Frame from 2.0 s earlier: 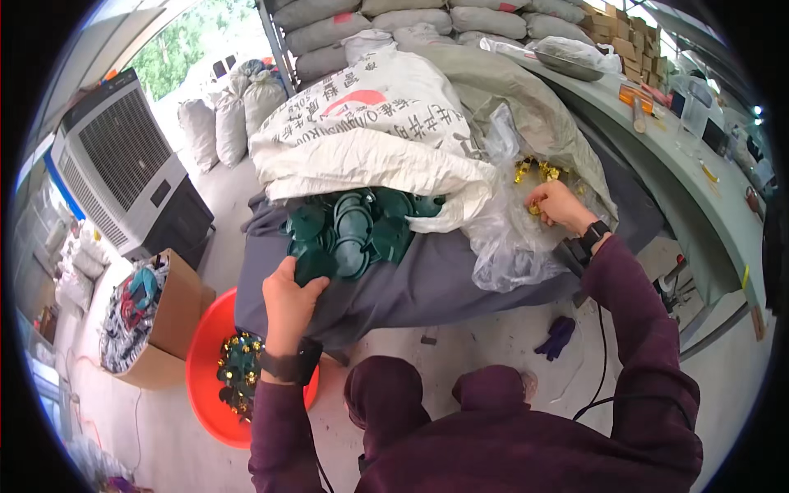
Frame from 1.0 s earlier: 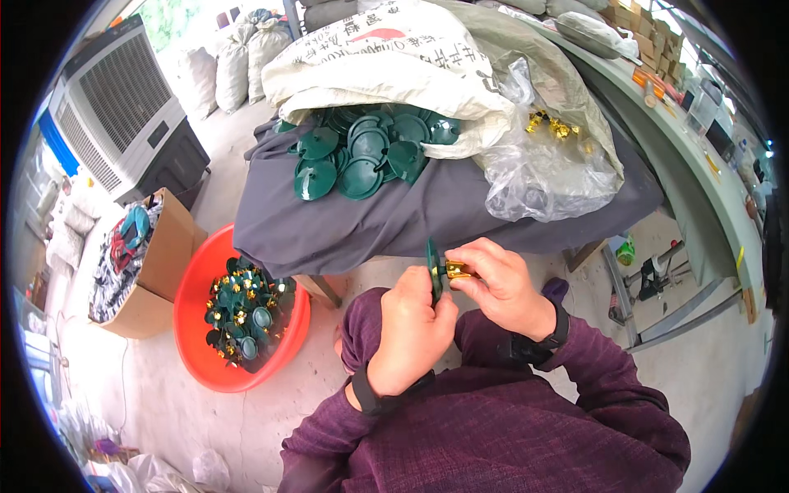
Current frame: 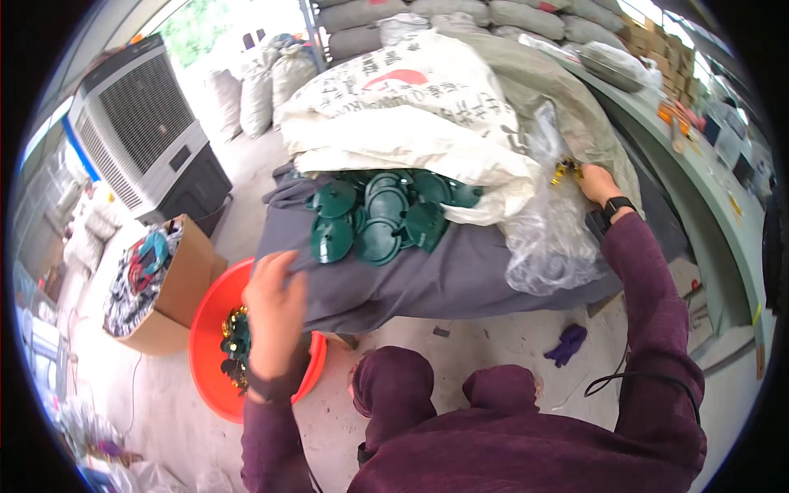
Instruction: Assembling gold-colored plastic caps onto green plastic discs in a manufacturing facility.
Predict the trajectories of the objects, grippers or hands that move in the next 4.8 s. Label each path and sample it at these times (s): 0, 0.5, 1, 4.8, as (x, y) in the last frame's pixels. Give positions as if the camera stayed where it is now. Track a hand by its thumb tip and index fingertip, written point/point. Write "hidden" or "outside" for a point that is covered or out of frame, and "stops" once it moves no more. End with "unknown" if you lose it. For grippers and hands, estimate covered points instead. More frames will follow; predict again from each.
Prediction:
gold plastic cap: hidden (573, 175) (568, 225) hidden
left hand: (296, 276)/(293, 256) (430, 238)/(415, 211) (425, 246)/(408, 225) (343, 185)/(336, 177)
right hand: (581, 176)/(583, 174) (576, 175)/(572, 163) (568, 235)/(564, 216) unknown

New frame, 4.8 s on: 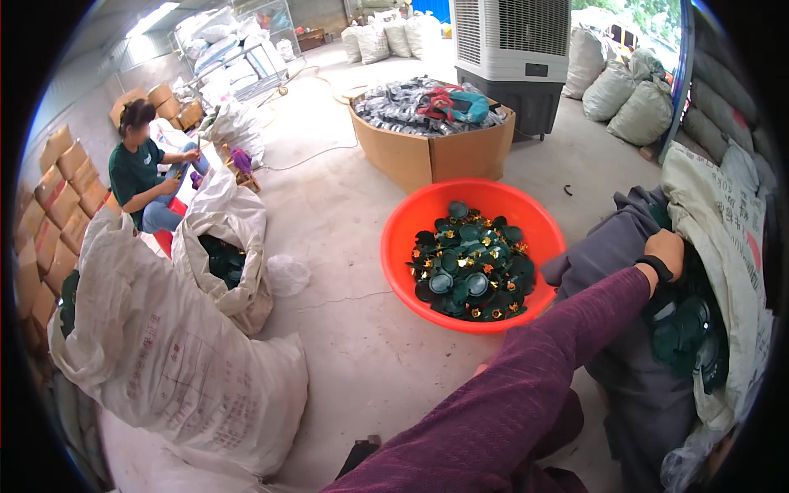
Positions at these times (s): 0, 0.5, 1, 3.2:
left hand: (667, 265)/(668, 252) (672, 289)/(672, 281) (640, 422)/(646, 419) (651, 346)/(653, 331)

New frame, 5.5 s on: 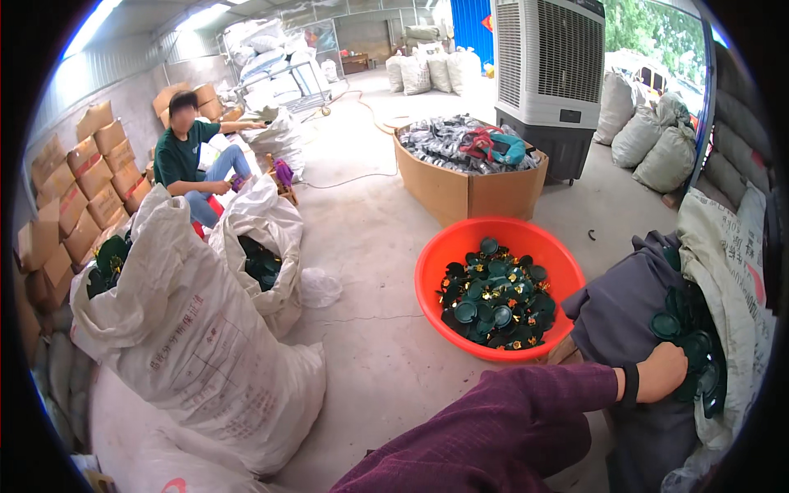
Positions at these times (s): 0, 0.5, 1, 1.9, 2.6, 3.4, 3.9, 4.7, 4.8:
green plastic disc: hidden hidden (675, 411) (622, 428) (630, 413) hidden hidden hidden hidden
gold plastic cap: hidden hidden (685, 482) (629, 442) (628, 428) hidden hidden hidden hidden
left hand: (666, 378)/(670, 369) (662, 367)/(664, 362) (655, 423)/(654, 427) (616, 441)/(620, 438) (607, 421)/(622, 413) (627, 324)/(637, 306) unknown

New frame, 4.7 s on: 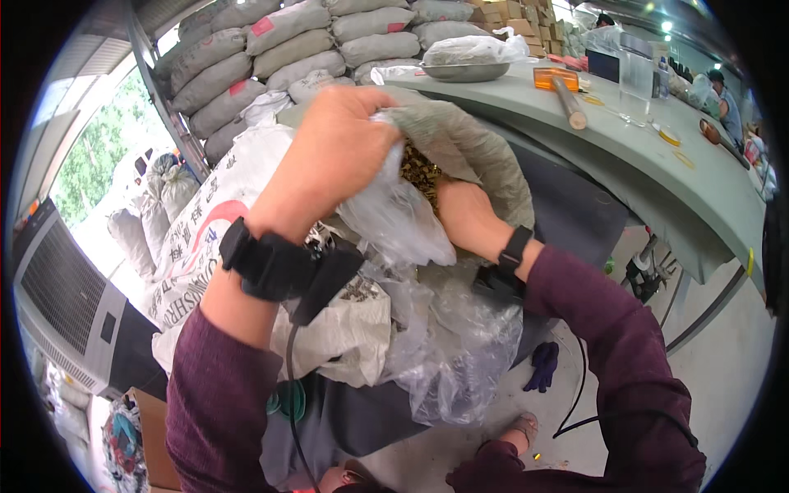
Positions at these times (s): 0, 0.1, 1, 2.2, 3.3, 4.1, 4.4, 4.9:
olive woven sack: (469, 142) (466, 143) (378, 116) (392, 173) stops
clear plastic bag of gold caps: (432, 277) (425, 286) (369, 201) (467, 291) (454, 295) stops
green plastic disc: hidden hidden hidden hidden (238, 393) outside outside outside
gold plastic cap: hidden hidden hidden hidden (490, 251) outside outside outside
left hand: (384, 120)/(397, 112) (404, 125)/(416, 114) (358, 162)/(364, 146) (324, 291)/(344, 218) (250, 399)/(233, 391) outside outside outside
right hand: (441, 205)/(437, 194) (389, 178)/(384, 160) (371, 137)/(366, 122) (453, 210)/(441, 194) (495, 265)/(494, 245) outside/(374, 487) outside outside

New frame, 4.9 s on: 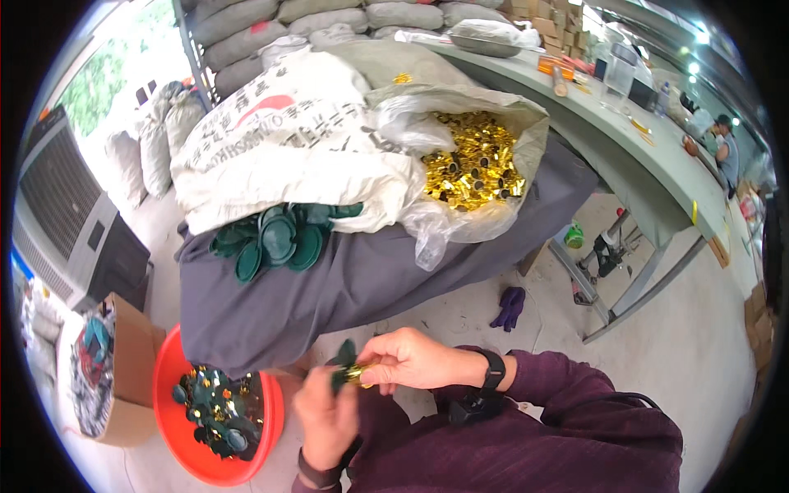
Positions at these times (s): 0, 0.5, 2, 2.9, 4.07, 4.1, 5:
green plastic disc: (249, 260) (249, 260) (249, 260) (249, 260) (249, 260) (246, 260) (356, 329)
left hand: (346, 386)/(344, 369) (196, 364)/(177, 341) (370, 343)/(371, 328) (377, 354)/(375, 339) (237, 292)/(221, 272) (247, 283)/(228, 261) (356, 338)/(364, 334)
right hand: (363, 382)/(359, 374) (501, 187)/(504, 177) (404, 334)/(388, 313) (394, 340)/(380, 322) (487, 173)/(499, 168) (485, 172)/(497, 166) (396, 322)/(402, 312)

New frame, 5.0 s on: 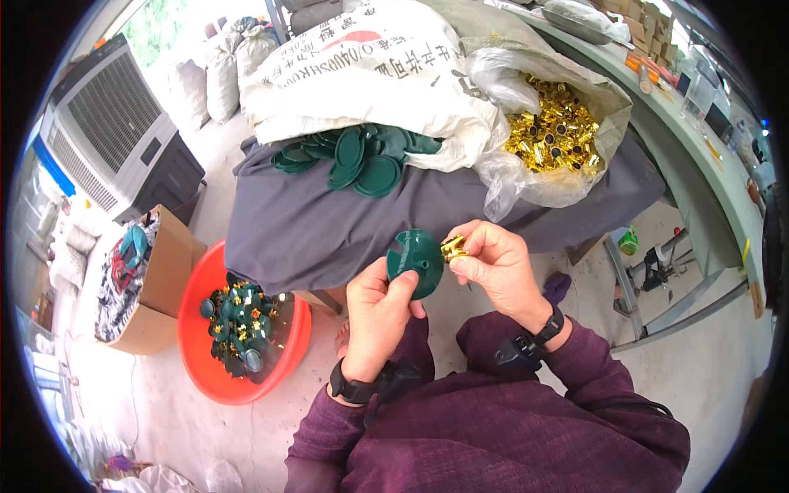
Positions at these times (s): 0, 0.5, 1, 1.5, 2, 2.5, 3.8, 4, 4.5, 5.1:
green plastic disc: (414, 263) (413, 284) (421, 286) (423, 287) (429, 296) hidden hidden hidden hidden hidden
gold plastic cap: (452, 249) (442, 278) (445, 282) (448, 286) (431, 309) hidden hidden hidden hidden hidden
green plastic disc: hidden hidden hidden hidden hidden hidden (326, 216) (368, 240) (401, 265) (408, 278)
gold plastic cap: hidden hidden hidden hidden hidden hidden (440, 203) (443, 205) (433, 264) (432, 281)
left hand: (412, 272)/(421, 270) (427, 303)/(427, 289) (429, 308)/(428, 299) (432, 308)/(431, 302) (414, 324)/(420, 306) (187, 271)/(170, 256) (326, 219)/(332, 222) (363, 248)/(374, 250) (403, 278)/(413, 275) (416, 300)/(412, 291)
right hand: (456, 264)/(464, 255) (436, 293)/(436, 272) (444, 301)/(445, 275) (441, 302)/(443, 278) (435, 325)/(438, 330) (585, 161)/(594, 163) (452, 223)/(439, 191) (447, 218)/(442, 197) (431, 278)/(423, 255) (435, 296)/(432, 274)

